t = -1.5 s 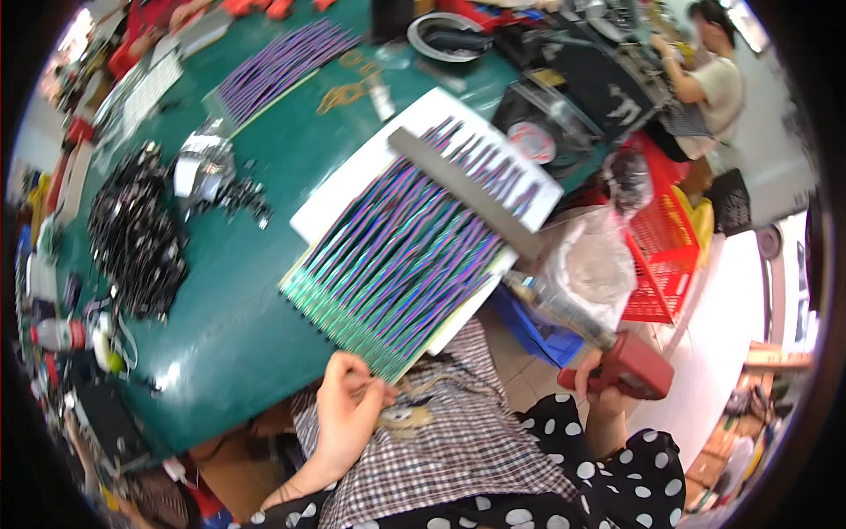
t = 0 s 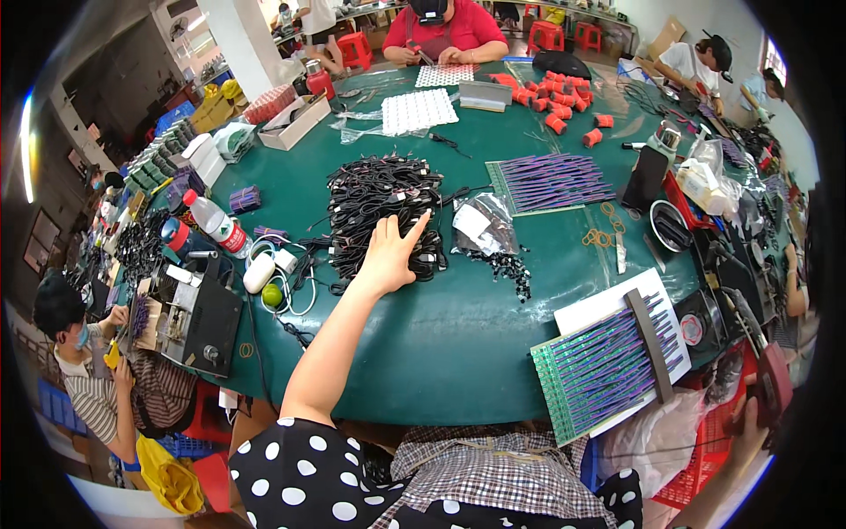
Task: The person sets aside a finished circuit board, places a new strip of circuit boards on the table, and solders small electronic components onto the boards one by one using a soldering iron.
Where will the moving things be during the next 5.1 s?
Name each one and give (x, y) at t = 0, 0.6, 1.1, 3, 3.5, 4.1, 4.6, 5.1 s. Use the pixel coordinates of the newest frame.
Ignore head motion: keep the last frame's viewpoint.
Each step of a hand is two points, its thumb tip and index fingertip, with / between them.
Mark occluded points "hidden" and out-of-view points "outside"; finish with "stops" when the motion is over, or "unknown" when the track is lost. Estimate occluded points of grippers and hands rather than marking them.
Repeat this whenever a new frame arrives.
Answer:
red soldering gun: (771, 370) (705, 414) (707, 415) (669, 406) (627, 422) (623, 392) (636, 418) (611, 434)
bunch of black USB cables: (407, 238) (418, 246) (417, 277) (403, 285) stops
coiled black USB cable: hidden hidden hidden hidden (470, 345) hidden hidden (466, 327)
left hand: (406, 271)/(426, 215) (413, 289)/(442, 245) (422, 299)/(431, 247) (469, 349)/(471, 342) (531, 357)/(532, 350) (570, 427)/(573, 421) (525, 368)/(526, 364) (527, 360)/(523, 355)
right hand: (751, 395)/(762, 377) (692, 436)/(707, 416) (694, 434)/(705, 419) (661, 429)/(657, 406) (606, 448)/(615, 412) (584, 429)/(599, 396) (599, 444)/(612, 410) (582, 459)/(596, 424)

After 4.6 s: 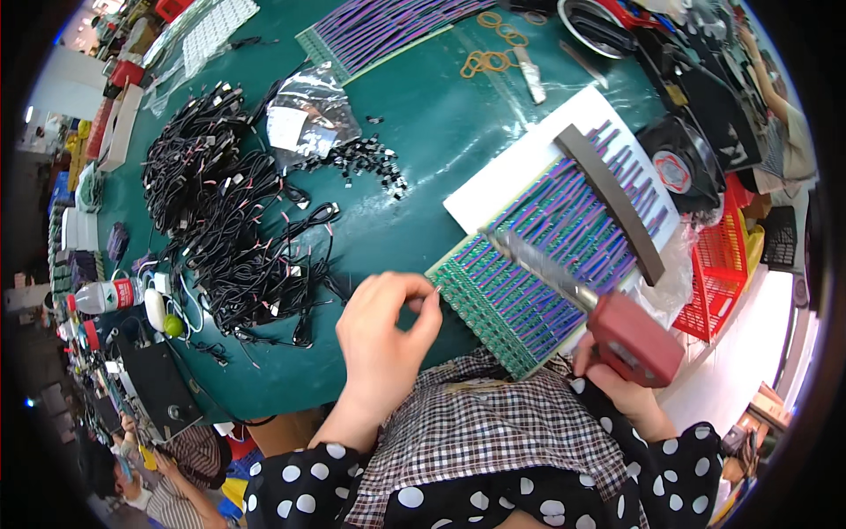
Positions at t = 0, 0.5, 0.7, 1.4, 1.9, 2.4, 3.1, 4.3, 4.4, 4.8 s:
red soldering gun: (619, 328) (590, 339) (587, 338) (582, 337) (602, 334) (598, 344) (596, 345) (595, 321) (605, 329) (605, 342)
coiled black USB cable: hidden (339, 270) (340, 270) (340, 269) (340, 269) (348, 264) (355, 268) (365, 268) stops
coiled black USB cable: hidden hidden hidden hidden hidden hidden hidden (475, 356) (501, 365) (510, 381)
left hand: (432, 304)/(428, 301) (437, 279)/(429, 275) (437, 279)/(430, 275) (436, 277)/(428, 273) (435, 275)/(427, 270) (439, 287)/(435, 278) (442, 288)/(434, 279) (508, 349)/(512, 346) (535, 358)/(538, 359) (541, 376)/(543, 375)
right hand: (573, 373)/(582, 319) (559, 383)/(568, 322) (559, 381)/(566, 324) (556, 380)/(566, 322) (575, 378)/(574, 324) (564, 389)/(573, 335) (563, 386)/(572, 333) (551, 378)/(570, 310) (548, 380)/(577, 308) (555, 374)/(594, 313)

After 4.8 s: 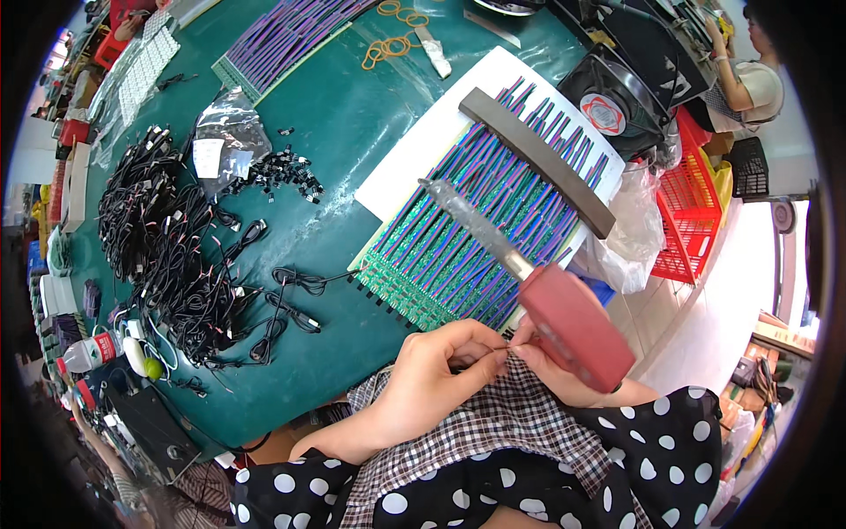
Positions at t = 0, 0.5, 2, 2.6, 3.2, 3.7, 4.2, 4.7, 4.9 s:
red soldering gun: (559, 308) (552, 300) (560, 281) (545, 309) (553, 309) (553, 317) (568, 303) (567, 292) (577, 292)
coiled black USB cable: (463, 365) (469, 379) (364, 302) (374, 299) (373, 298) (374, 299) (379, 295) (342, 329) (342, 329)
left hand: (494, 356)/(497, 353) (498, 372)/(493, 366) (376, 283)/(366, 280) (379, 277)/(370, 278) (380, 277)/(370, 276) (384, 287)/(375, 283) (384, 285)/(375, 283) (287, 292)/(280, 288) (292, 298)/(292, 289)
right hand: (512, 350)/(539, 279) (509, 366)/(529, 281) (534, 342)/(525, 297) (523, 363)/(524, 297) (531, 361)/(529, 299) (527, 365)/(528, 306) (547, 358)/(540, 301) (552, 352)/(537, 304) (555, 357)/(537, 307)

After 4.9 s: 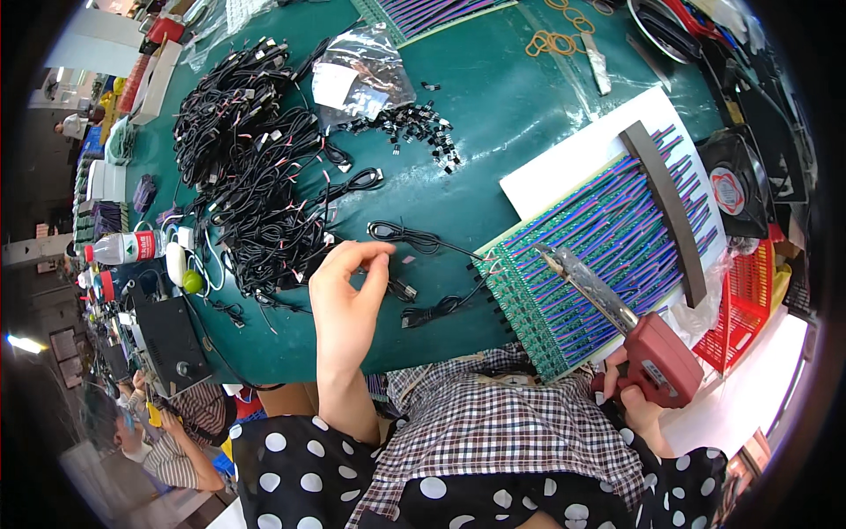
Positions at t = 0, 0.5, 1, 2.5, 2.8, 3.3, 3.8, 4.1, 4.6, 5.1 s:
red soldering gun: (654, 346) (659, 350) (630, 370) (637, 356) (627, 361) (625, 361) (634, 362) (626, 365) (662, 351) (663, 340)
coiled black USB cable: hidden hidden (544, 388) (474, 287) (477, 288) (478, 289) (474, 296) (467, 301) (456, 309) (446, 317)
left hand: (387, 261)/(390, 252) (414, 271)/(407, 268) (561, 393)/(564, 386) (489, 282)/(482, 277) (492, 282)/(485, 278) (491, 282)/(484, 279) (493, 290)/(489, 283) (494, 287)/(490, 282) (496, 286)/(495, 279) (353, 250)/(342, 256)
right hand: (616, 401)/(613, 347) (610, 394)/(616, 352) (569, 386)/(620, 330) (595, 397)/(613, 337) (590, 404)/(602, 348) (589, 399)/(600, 350) (595, 399)/(601, 365) (595, 408)/(605, 354) (629, 392)/(622, 352) (630, 384)/(629, 343)

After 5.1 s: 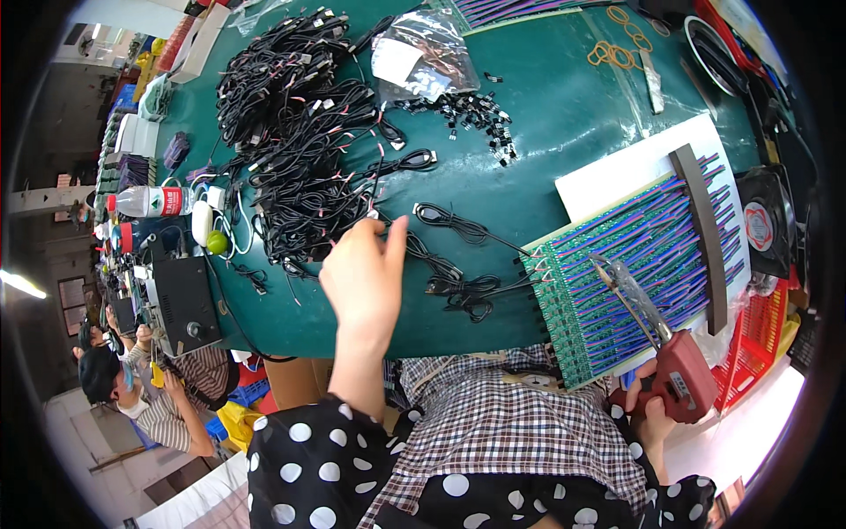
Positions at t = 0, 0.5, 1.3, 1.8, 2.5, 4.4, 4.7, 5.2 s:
red soldering gun: (679, 364) (682, 362) (674, 372) (645, 389) (632, 392) (652, 389) (663, 383) (666, 381)
coiled black USB cable: (431, 258) (426, 292) (451, 297) (457, 302) (452, 302) (446, 302) (476, 299) (476, 299)
coiled black USB cable: hidden (419, 196) (419, 196) (419, 196) (419, 196) (419, 196) (431, 219) (450, 255)
left hand: (393, 230)/(381, 234) (405, 225)/(412, 195) (481, 278)/(486, 269) (523, 306)/(537, 286) (525, 304)/(539, 285) (524, 307)/(540, 291) (496, 228)/(494, 206) (492, 249)/(503, 232)
right hand: (643, 403)/(648, 362) (644, 399)/(649, 359) (637, 409)/(647, 361) (611, 422)/(626, 370) (598, 425)/(617, 378) (608, 425)/(626, 372) (633, 425)/(642, 363) (638, 425)/(642, 367)

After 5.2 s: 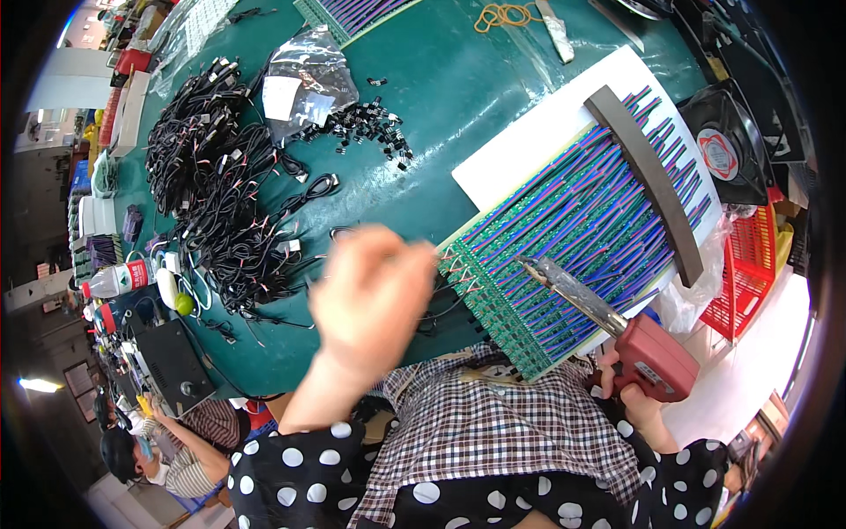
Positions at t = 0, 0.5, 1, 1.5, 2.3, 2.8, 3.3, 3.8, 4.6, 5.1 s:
red soldering gun: (645, 346) (626, 366) (624, 329) (608, 329) (621, 364) (615, 366) (627, 367) (627, 366) (665, 344) (660, 345)
coiled black USB cable: (370, 276) (396, 304) (481, 370) (502, 373) (466, 302) (466, 304) (457, 322) (472, 304) (438, 318) (418, 326)
left hand: (404, 260)/(407, 242) (460, 316)/(471, 298) (530, 381)/(533, 368) (542, 385)/(540, 376) (470, 294)/(466, 291) (470, 296)/(465, 291) (476, 305)/(474, 296) (478, 304)/(473, 299) (484, 299)/(479, 296) (324, 287)/(317, 276)
right hand: (621, 400)/(616, 335) (588, 405)/(606, 348) (565, 394)/(585, 315) (555, 383)/(585, 304) (590, 405)/(603, 346) (587, 404)/(599, 345) (594, 408)/(603, 354) (596, 408)/(603, 348) (641, 389)/(638, 336) (636, 392)/(629, 340)

